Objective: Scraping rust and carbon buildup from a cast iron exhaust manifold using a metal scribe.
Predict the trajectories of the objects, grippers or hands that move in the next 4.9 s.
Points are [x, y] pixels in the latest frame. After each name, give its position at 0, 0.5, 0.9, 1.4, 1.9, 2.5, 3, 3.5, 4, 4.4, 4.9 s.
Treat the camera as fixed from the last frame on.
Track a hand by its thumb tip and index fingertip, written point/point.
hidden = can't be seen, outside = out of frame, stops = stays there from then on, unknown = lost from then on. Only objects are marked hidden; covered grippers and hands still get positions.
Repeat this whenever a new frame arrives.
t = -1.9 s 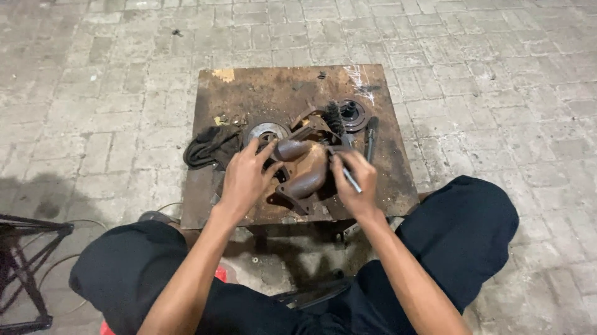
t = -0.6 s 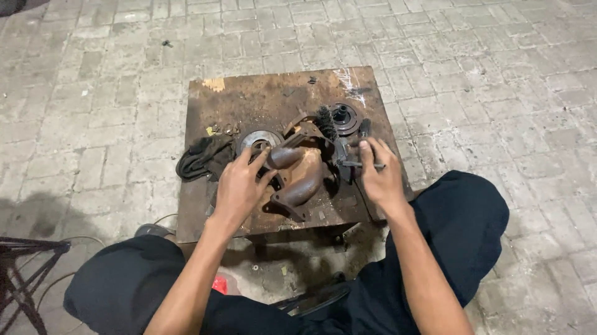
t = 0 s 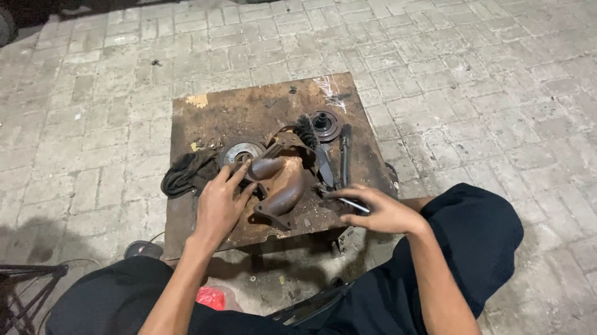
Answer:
thin silver metal scribe: [347, 201] [338, 187] [341, 208] stops
dark-handled paintbrush: [345, 154] [345, 154] [345, 156] [380, 113] [307, 176] [288, 175] [293, 170] [294, 172] [292, 175] [293, 174] [284, 183]
right hand: [338, 220]/[330, 198] [336, 196]/[333, 168] [353, 175]/[358, 172] [410, 130]/[400, 126] [318, 176]/[318, 169] [290, 171]/[293, 169] [297, 162]/[298, 160] [289, 169]/[290, 166] [289, 168]/[288, 165] [295, 168]/[295, 165] [286, 175]/[283, 173]

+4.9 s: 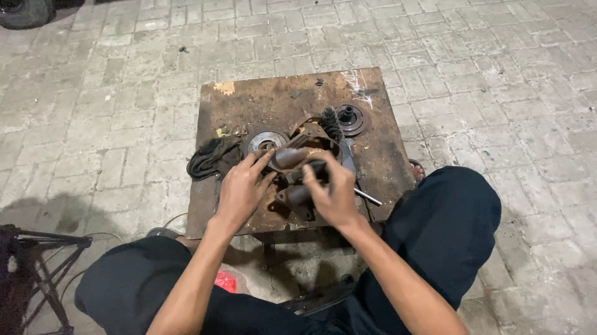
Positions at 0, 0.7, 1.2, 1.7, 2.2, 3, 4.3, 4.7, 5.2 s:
dark-handled paintbrush: [304, 172] [315, 166] [311, 166] [306, 163] [308, 161] [304, 162] [308, 162] [304, 164] [309, 161]
right hand: [305, 165]/[302, 164] [315, 161]/[315, 158] [310, 160]/[308, 158] [303, 160]/[300, 155] [314, 152]/[312, 149] [298, 159]/[295, 157] [306, 154]/[303, 149] [303, 157]/[299, 151] [313, 151]/[309, 146]

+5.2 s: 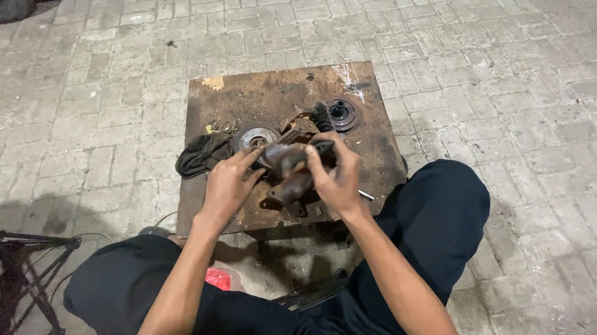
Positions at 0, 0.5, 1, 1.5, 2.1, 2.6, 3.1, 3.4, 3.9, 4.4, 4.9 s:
right hand: [308, 146]/[304, 142] [299, 153]/[293, 147] [311, 142]/[309, 140] [295, 153]/[292, 150] [297, 153]/[292, 153] [299, 160]/[298, 156] [302, 154]/[297, 147] [318, 136]/[324, 126] [289, 164]/[291, 155] [308, 143]/[306, 145] [306, 155]/[304, 149]

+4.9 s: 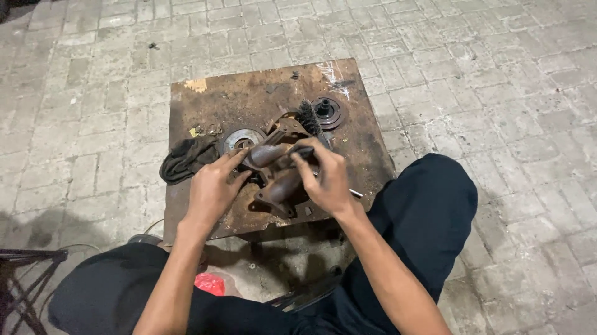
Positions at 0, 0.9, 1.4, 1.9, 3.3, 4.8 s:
thin silver metal scribe: [354, 193] [354, 193] [354, 193] [354, 193] [300, 176] [320, 160]
dark-handled paintbrush: [290, 158] [322, 142] [396, 136] [366, 152] [361, 156] [361, 156]
right hand: [291, 155]/[289, 150] [326, 140]/[325, 139] [394, 135]/[395, 128] [365, 175]/[365, 164] [303, 173]/[300, 168] [310, 148]/[306, 154]

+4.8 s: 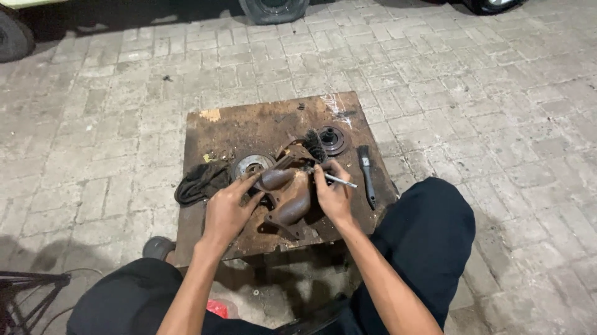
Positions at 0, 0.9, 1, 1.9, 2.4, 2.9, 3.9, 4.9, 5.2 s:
thin silver metal scribe: [332, 178] [325, 186] [326, 187] [321, 192] [313, 198] [320, 181] [315, 189] stops
right hand: [317, 168]/[313, 173] [316, 177]/[311, 178] [317, 177]/[312, 174] [315, 177]/[308, 184] [300, 186]/[300, 192] [312, 171]/[314, 177] [313, 172]/[307, 184] [305, 179]/[307, 193] [305, 176]/[304, 187]

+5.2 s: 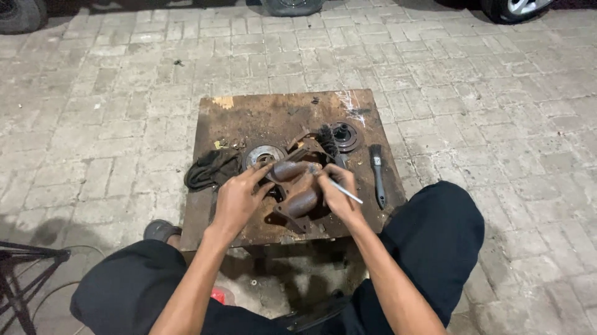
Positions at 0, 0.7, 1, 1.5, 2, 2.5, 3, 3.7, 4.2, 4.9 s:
right hand: [318, 171]/[316, 182] [324, 168]/[318, 176] [311, 174]/[312, 183] [323, 165]/[319, 176] [313, 175]/[314, 184] [316, 168]/[312, 179] [307, 174]/[306, 184] [312, 173]/[312, 184] [307, 176]/[311, 186] [321, 168]/[317, 178]

